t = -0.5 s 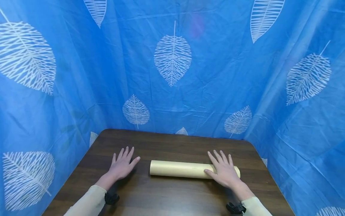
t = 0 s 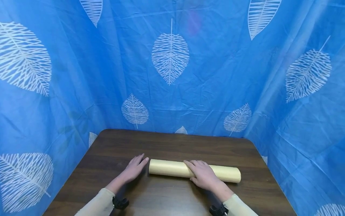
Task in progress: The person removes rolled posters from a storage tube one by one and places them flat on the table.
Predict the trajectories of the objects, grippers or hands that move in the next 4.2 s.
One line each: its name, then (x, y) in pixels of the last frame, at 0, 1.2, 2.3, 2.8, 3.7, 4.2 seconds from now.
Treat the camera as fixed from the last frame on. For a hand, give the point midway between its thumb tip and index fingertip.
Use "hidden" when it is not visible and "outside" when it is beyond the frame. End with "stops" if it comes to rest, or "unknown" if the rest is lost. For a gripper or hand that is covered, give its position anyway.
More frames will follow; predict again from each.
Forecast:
tan cardboard storage tube: (195, 171) (198, 154) (198, 152) (198, 152) (200, 155) (200, 155)
left hand: (146, 157) (161, 151) (163, 149) (165, 149) (171, 152) (169, 153)
right hand: (189, 170) (184, 152) (183, 151) (183, 152) (184, 155) (184, 155)

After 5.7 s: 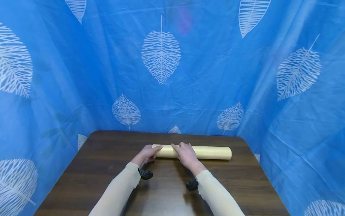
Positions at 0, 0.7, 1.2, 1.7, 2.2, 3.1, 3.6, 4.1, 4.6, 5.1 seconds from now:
tan cardboard storage tube: (192, 152) (194, 151) (197, 150) stops
left hand: (160, 148) (156, 147) (158, 149) (159, 151) (161, 150) (154, 146) (151, 146) (153, 151) (152, 150) (147, 149)
right hand: (176, 151) (178, 150) (171, 150) (156, 150) (156, 149) (156, 147) (157, 147) (160, 150) stops

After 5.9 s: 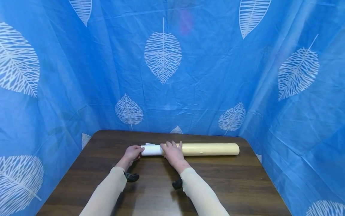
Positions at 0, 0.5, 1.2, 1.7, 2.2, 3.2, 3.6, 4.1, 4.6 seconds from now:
white-backed photo poster: (152, 150) (152, 150) (150, 150) (150, 149) (148, 149) (146, 150) stops
left hand: (143, 149) (140, 148) (138, 148) (135, 148) (130, 148) (121, 149) (118, 149) stops

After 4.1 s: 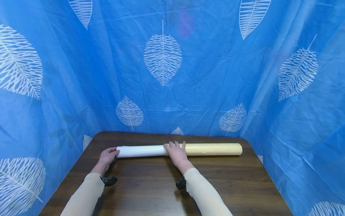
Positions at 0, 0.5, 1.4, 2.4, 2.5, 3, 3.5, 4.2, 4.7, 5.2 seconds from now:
white-backed photo poster: (144, 151) (144, 152) (135, 153) (131, 153) (132, 153) (130, 149) (130, 155) (152, 166) (159, 166) (162, 161)
left hand: (118, 150) (119, 150) (104, 154) (101, 155) (102, 155) (101, 151) (99, 143) (125, 139) (130, 136) (134, 142)
right hand: (169, 149) (169, 149) (170, 149) (169, 146) (168, 147) (168, 148) (172, 144) (160, 156) (170, 153) (176, 148)

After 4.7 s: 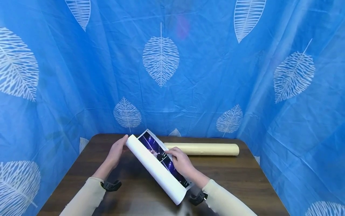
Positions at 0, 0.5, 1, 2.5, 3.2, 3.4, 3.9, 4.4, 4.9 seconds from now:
white-backed photo poster: (159, 167) (161, 162) (161, 157) (175, 165) (194, 184) (196, 185) (199, 188) stops
left hand: (129, 138) (133, 144) (143, 147) (157, 162) (175, 181) (178, 183) (181, 185) (180, 181) (181, 177)
right hand: (169, 154) (175, 149) (181, 146) (195, 160) (216, 185) (218, 186) (220, 185) (216, 180) (214, 179)

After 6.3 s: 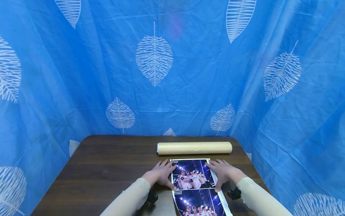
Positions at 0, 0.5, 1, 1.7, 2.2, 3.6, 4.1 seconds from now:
white-backed photo poster: (196, 189) (196, 189) (196, 189) (197, 189) (196, 189) (215, 187) (216, 187)
left hand: (178, 178) (180, 192) (184, 206) (184, 205) (183, 205) (200, 196) (202, 196)
right hand: (212, 178) (211, 184) (213, 202) (213, 204) (212, 204) (234, 196) (236, 195)

